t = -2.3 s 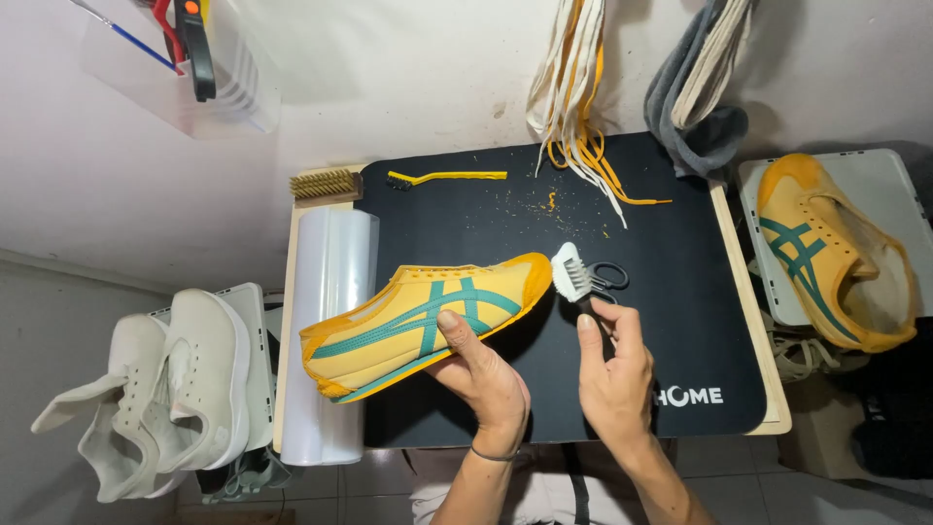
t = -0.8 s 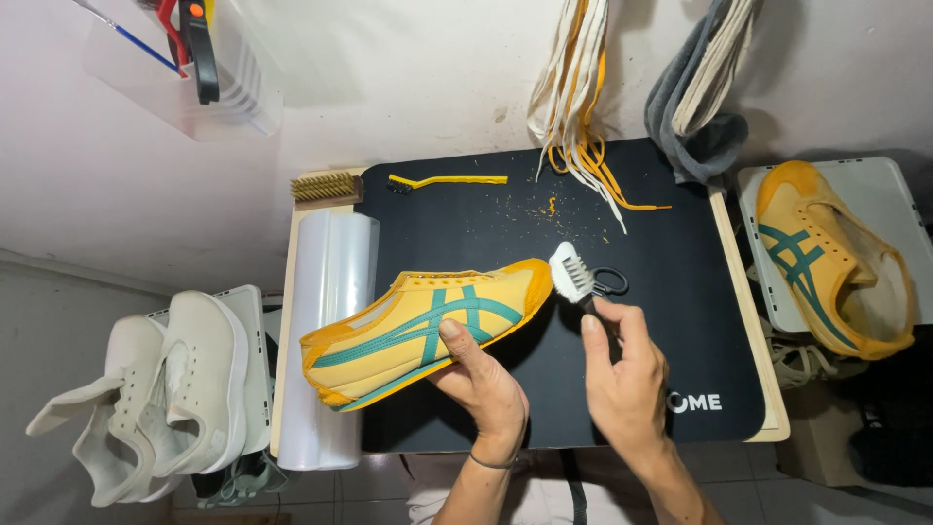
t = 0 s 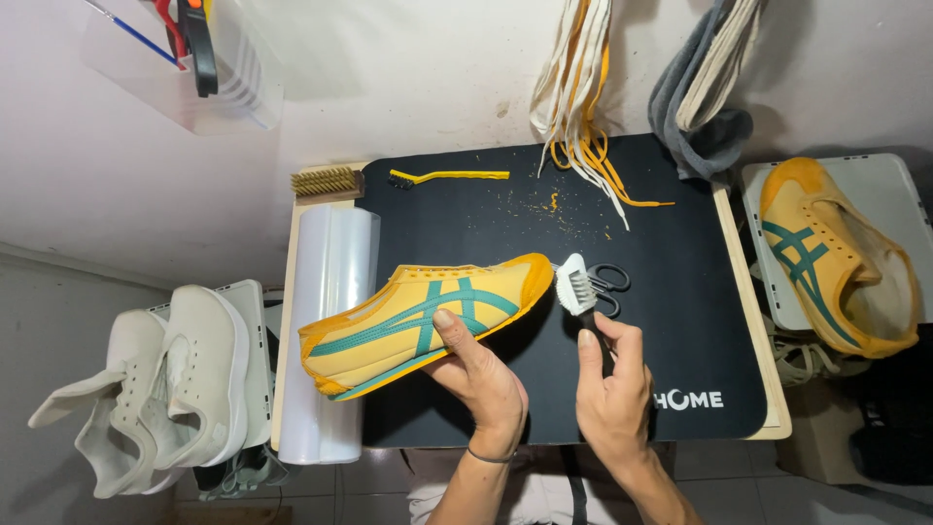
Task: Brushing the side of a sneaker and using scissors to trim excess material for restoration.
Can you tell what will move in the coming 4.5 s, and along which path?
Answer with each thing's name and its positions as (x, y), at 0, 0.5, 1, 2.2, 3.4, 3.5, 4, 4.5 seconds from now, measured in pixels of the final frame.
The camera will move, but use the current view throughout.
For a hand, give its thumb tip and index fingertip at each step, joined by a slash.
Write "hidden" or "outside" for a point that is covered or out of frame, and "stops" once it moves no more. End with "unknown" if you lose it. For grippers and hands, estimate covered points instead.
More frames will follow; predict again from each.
white suede brush with black handle: (589, 315) (581, 315) (565, 321) (574, 313) (565, 322) (575, 314) (570, 318) (598, 290)
left hand: (437, 321)/(385, 309) (430, 317)/(385, 306) (425, 318)/(386, 304) (419, 320)/(381, 306) (426, 340)/(387, 318) stops
right hand: (589, 339)/(596, 321) (580, 337)/(589, 322) (565, 343)/(574, 324) (570, 336)/(583, 313) (570, 343)/(573, 320) (578, 331)/(580, 313) (577, 337)/(578, 315) (603, 307)/(606, 293)

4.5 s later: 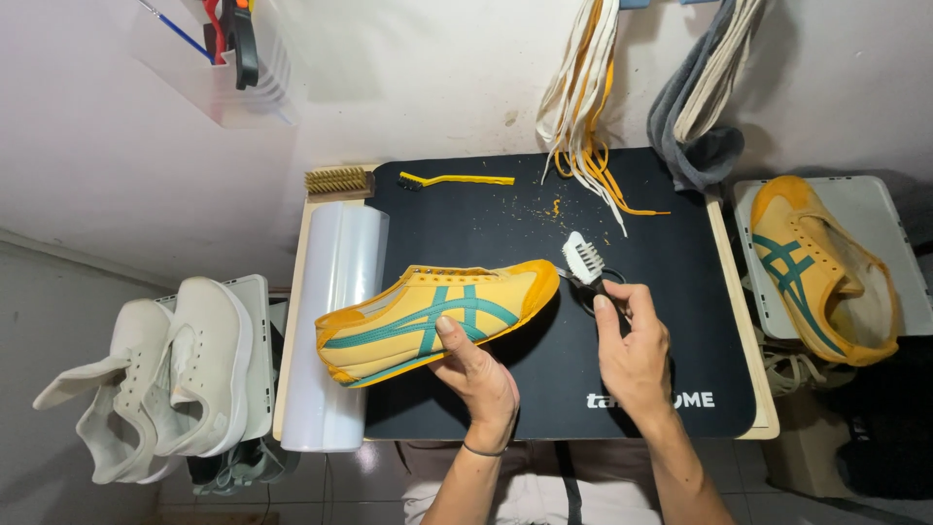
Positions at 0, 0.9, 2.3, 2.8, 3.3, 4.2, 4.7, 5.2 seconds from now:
yellow sneaker with green stripes: (434, 318) (451, 309) (453, 316) (447, 316) (440, 314) (533, 341) (521, 320) (518, 332)
white suede brush with black handle: (598, 287) (616, 318) (625, 313) (634, 305) (646, 296) (638, 212) (620, 181) (612, 199)
left hand: (440, 327)/(404, 304) (460, 310)/(417, 280) (453, 330)/(435, 267) (455, 334)/(437, 266) (457, 335)/(420, 264) (483, 323)/(442, 269) (530, 287)/(530, 232) (523, 289)/(519, 271)
right hand: (602, 303)/(605, 290) (619, 338)/(622, 319) (630, 329)/(629, 314) (641, 322)/(636, 307) (641, 308)/(626, 326) (568, 265)/(615, 248) (563, 233)/(605, 220) (605, 209)/(612, 222)

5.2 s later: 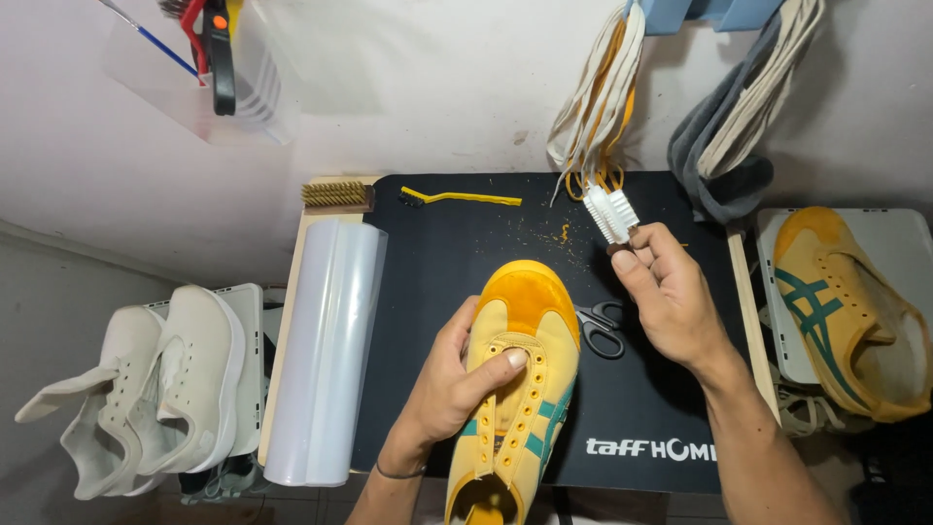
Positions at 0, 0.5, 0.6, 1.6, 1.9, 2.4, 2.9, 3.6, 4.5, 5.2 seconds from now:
yellow sneaker with green stripes: (513, 397) (498, 397) (499, 398) (499, 406) (497, 411) (487, 412) (475, 415) (472, 411) (463, 413) (458, 416)
white suede brush with black handle: (627, 246) (586, 289) (574, 297) (540, 298) (550, 286) (563, 290) (563, 301) (564, 314) (556, 318) (547, 325)
left hand: (522, 353)/(519, 323) (506, 352)/(504, 331) (506, 351)/(504, 330) (508, 360)/(507, 328) (507, 362)/(502, 340) (489, 362)/(501, 336) (482, 369)/(495, 337) (473, 368)/(491, 328) (465, 368)/(472, 335) (461, 365)/(467, 332)
right hand: (619, 257)/(626, 271) (586, 293)/(577, 287) (576, 299)/(562, 289) (545, 296)/(538, 285) (568, 284)/(553, 279) (571, 290)/(560, 283) (564, 304)/(550, 298) (563, 318)/(553, 316) (555, 321)/(547, 328) (546, 335)/(539, 342)

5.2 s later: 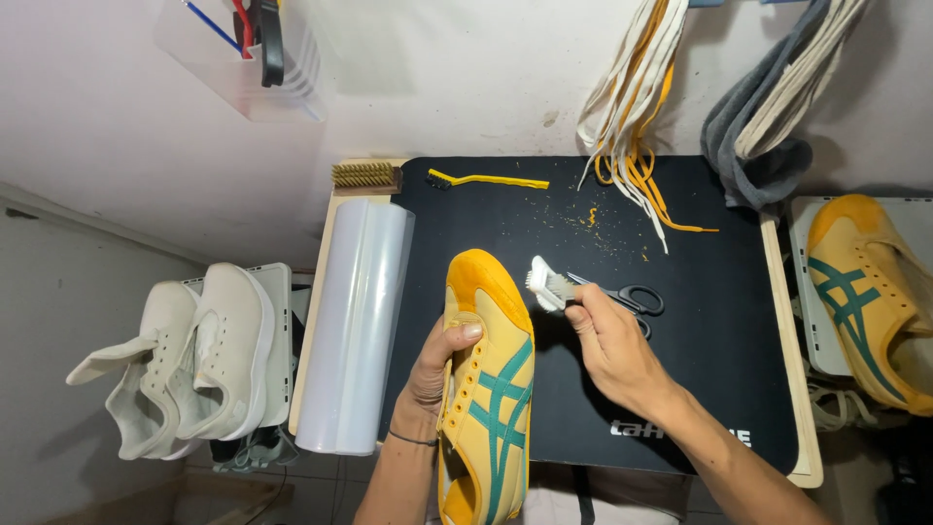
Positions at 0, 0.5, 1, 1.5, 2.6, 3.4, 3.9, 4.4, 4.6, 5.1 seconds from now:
white suede brush with black handle: (574, 300) (559, 322) (575, 292) (567, 311) (577, 298) (569, 321) (570, 320) (578, 313) (569, 326) (569, 331)
left hand: (489, 338)/(494, 306) (482, 326)/(510, 312) (491, 340)/(495, 307) (482, 324)/(507, 316) (485, 336)/(494, 306) (495, 325)/(516, 315) (499, 327)/(515, 314) (504, 328)/(519, 316) stops
right hand: (574, 310)/(566, 318) (555, 330)/(537, 331) (576, 304)/(570, 313) (570, 321)/(554, 322) (583, 306)/(572, 319) (568, 337)/(564, 320) (570, 335)/(572, 321) (576, 328)/(581, 312) (568, 342)/(573, 320) (571, 348)/(577, 327)

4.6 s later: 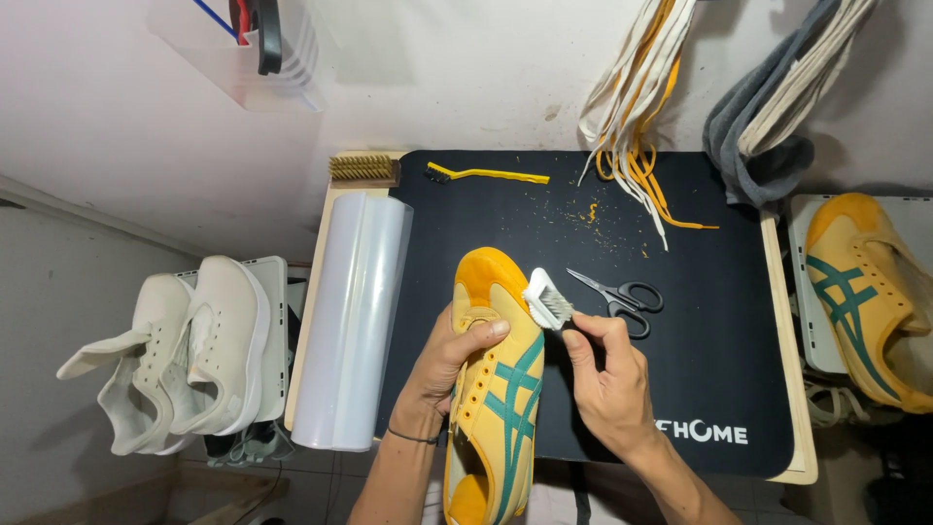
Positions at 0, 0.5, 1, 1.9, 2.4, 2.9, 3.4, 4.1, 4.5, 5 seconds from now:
yellow sneaker with green stripes: (494, 385) (496, 387) (501, 386) (505, 387) (509, 390) (531, 395) (530, 389) (527, 388) stops
white suede brush with black handle: (571, 325) (572, 330) (576, 319) (593, 319) (605, 300) (578, 272) (604, 248) (631, 237) (676, 275) (670, 283)
left hand: (509, 326)/(521, 311) (513, 326)/(522, 310) (517, 327)/(517, 305) (523, 323)/(521, 304) (529, 328)/(521, 306) (563, 334)/(533, 309) (561, 336)/(534, 311) (535, 350)/(499, 294) (460, 321)/(462, 308) (459, 327)/(457, 290)
right hand: (571, 341)/(576, 319) (574, 347)/(580, 326) (577, 333)/(582, 313) (592, 335)/(597, 315) (605, 317)/(612, 300) (580, 272)/(572, 261) (611, 248)/(601, 245) (634, 244)/(639, 231) (681, 287)/(688, 273) (614, 333)/(611, 299)

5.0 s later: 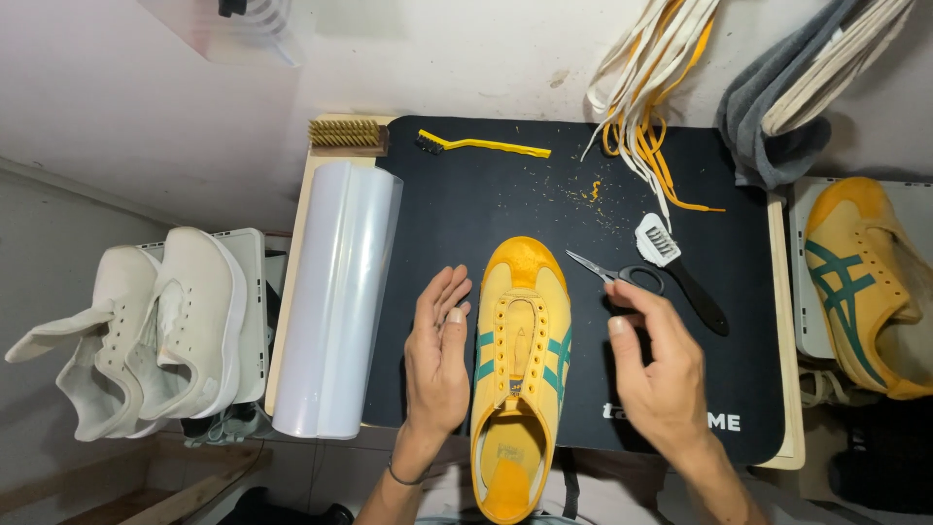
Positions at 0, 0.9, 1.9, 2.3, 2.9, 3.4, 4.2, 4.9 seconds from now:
yellow sneaker with green stripes: (519, 373) (518, 375) (537, 388) (540, 391) (527, 396) (529, 385) (518, 396) (518, 392)
black-handled scissors: (617, 279) (617, 279) (617, 279) (617, 279) (617, 279) (617, 279) (617, 290) (600, 318)
left hand: (455, 315)/(452, 273) (480, 319)/(461, 265) (525, 374)/(471, 296) (537, 385)/(475, 304) (517, 338)/(523, 280) (508, 312)/(564, 286) (543, 304)/(540, 288) (530, 262)/(535, 285)
right hand: (619, 323)/(617, 287) (565, 332)/(578, 280) (584, 363)/(614, 306) (587, 367)/(617, 308) (572, 382)/(621, 317) (648, 309)/(646, 289) (623, 317)/(642, 292) (607, 339)/(621, 321)

